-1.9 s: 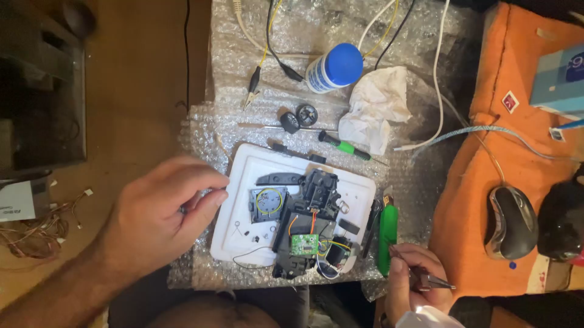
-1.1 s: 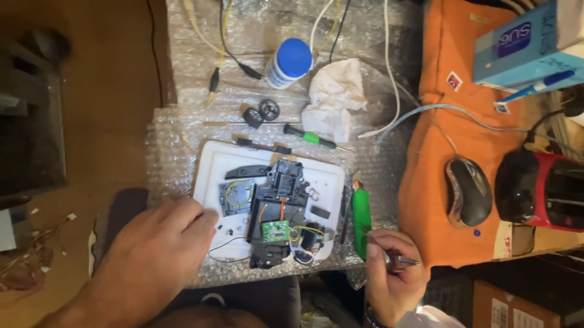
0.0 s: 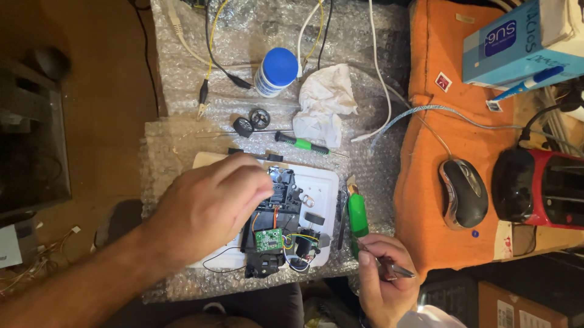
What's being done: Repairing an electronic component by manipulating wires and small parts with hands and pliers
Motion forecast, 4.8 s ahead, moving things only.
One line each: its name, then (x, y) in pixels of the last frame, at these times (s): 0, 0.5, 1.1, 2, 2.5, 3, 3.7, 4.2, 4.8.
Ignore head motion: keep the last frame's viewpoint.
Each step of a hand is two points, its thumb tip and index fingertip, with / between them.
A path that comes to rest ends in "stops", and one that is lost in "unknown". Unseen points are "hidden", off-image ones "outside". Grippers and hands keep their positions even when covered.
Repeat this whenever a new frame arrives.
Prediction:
red-handled needle-nose pliers: (389, 269) (389, 264) (391, 262) (380, 236) (376, 228) (379, 229) stops
short bent copper wire: (362, 246) (362, 244) (364, 241) (354, 216) (348, 205) (350, 207) (352, 208) stops
left hand: (270, 190)/(258, 189) (275, 183)/(274, 192) (283, 200)/(274, 195) (266, 177)/(259, 183) (269, 196)/(270, 190) (269, 191)/(278, 185) (271, 196)/(271, 185) (272, 199)/(279, 183) (286, 184)/(273, 188)
right hand: (367, 251)/(367, 252) (366, 248)/(367, 247) (369, 247)/(371, 243) (358, 221)/(361, 218) (355, 212)/(358, 211) (358, 214)/(361, 213) (360, 213)/(363, 214) (361, 216)/(363, 216) (362, 216)/(365, 218)

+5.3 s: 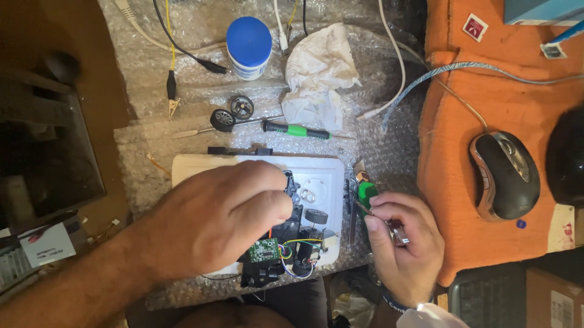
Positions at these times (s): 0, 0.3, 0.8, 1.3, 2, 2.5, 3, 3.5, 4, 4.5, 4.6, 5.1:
red-handled needle-nose pliers: (398, 234) (397, 234) (393, 233) (394, 234) (394, 241) (365, 266) (362, 247) (322, 283) (275, 268) (274, 264) (274, 263) (302, 256)
short bent copper wire: (363, 209) (363, 208) (359, 208) (358, 209) (355, 212) (330, 234) (327, 225) hidden hidden hidden hidden hidden
left hand: (278, 213)/(278, 208) (274, 210)/(275, 207) (257, 186)/(256, 192) (244, 185)/(264, 179) (257, 181)/(264, 178) (256, 183)/(264, 187) (256, 174)/(256, 185) (267, 186)/(262, 183) (260, 187)/(258, 186) (259, 189)/(260, 187) (266, 191)/(268, 186) (260, 177)/(263, 154)
right hand: (372, 214)/(375, 216) (372, 213)/(375, 215) (368, 214)/(371, 214) (367, 215)/(370, 216) (362, 218)/(366, 215) (339, 242)/(340, 235) (335, 230)/(337, 227) (308, 267)/(309, 266) (294, 273)/(280, 258) (291, 270)/(276, 255) (290, 270)/(278, 254) (302, 254)/(294, 248)

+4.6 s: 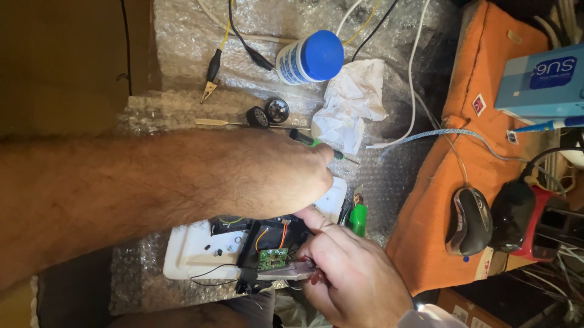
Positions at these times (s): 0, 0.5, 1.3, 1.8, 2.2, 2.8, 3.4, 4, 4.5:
black toy car chassis with green circuit board: (272, 239) (272, 239) (284, 230) (287, 230) (294, 232) (305, 233) (307, 234) (308, 238) (307, 232)
red-handled needle-nose pliers: (300, 271) (337, 268) (358, 186) (371, 190) (390, 215) (429, 259) (437, 268) (426, 262) (424, 244)
short bent copper wire: hidden hidden (335, 198) (337, 206) (353, 226) (375, 266) (386, 260) (382, 251) (376, 243)
left hand: (294, 196)/(294, 191) (315, 186)/(318, 163) (300, 215)/(280, 188) (298, 211)/(282, 186) (302, 224)/(290, 202) (313, 251)/(312, 227) (314, 255)/(321, 230) (314, 259)/(319, 235) (311, 250)/(317, 226)
right hand: (314, 278)/(308, 262) (334, 266)/(332, 259) (340, 205)/(332, 195) (347, 207)/(346, 206) (365, 229)/(359, 228) (393, 273)/(388, 267) (401, 267)/(397, 263) (394, 260)/(392, 253) (385, 249)/(387, 250)

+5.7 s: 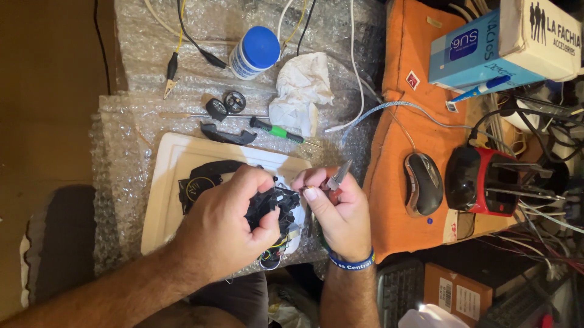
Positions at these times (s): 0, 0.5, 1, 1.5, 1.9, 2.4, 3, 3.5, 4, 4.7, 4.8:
red-handled needle-nose pliers: (333, 183) (327, 173) (314, 180) (311, 169) (305, 172) (304, 177) (302, 183) (301, 180) (301, 175) (303, 186) (302, 185)
short bent copper wire: (297, 191) (289, 190) (284, 190) (282, 190) (283, 188) (283, 187) (281, 184) stops
right hand: (307, 190)/(310, 186) (301, 183)/(304, 179) (293, 190)/(290, 188) (285, 186)/(289, 182) (285, 186)/(285, 186) (282, 181)/(285, 186) (281, 184)/(282, 186) (281, 186)/(282, 187) (280, 181)/(283, 187) (283, 187)/(283, 188) (279, 186)/(280, 185)

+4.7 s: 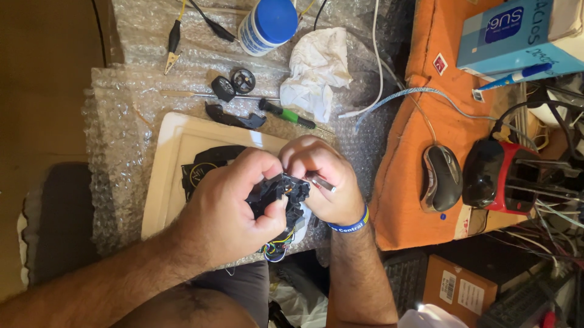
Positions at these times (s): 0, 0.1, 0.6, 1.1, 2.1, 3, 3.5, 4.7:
red-handled needle-nose pliers: (320, 181) (319, 180) (315, 187) (311, 180) (312, 188) (309, 175) (313, 182) (313, 183)
right hand: (299, 182)/(298, 181) (294, 181)/(294, 178) (293, 181)/(293, 176) (294, 181)/(291, 176) (286, 181)/(290, 171) (291, 175)/(290, 175) (290, 178)/(291, 177) (291, 181)/(291, 178)

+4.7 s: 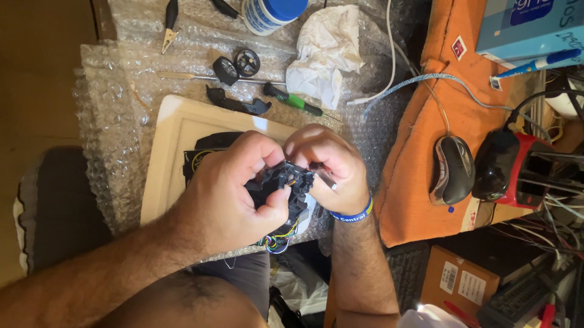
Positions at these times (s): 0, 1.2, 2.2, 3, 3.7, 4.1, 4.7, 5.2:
black toy car chassis with green circuit board: (281, 189) (269, 195) (262, 307) stops
red-handled needle-nose pliers: (323, 175) (367, 171) outside outside outside outside outside outside
short bent copper wire: hidden (316, 181) outside outside outside outside outside outside
left hand: (277, 189)/(274, 170) (262, 162)/(244, 139) outside outside outside outside outside outside
right hand: (300, 172)/(299, 169) (330, 177)/(335, 174) outside outside outside outside outside outside

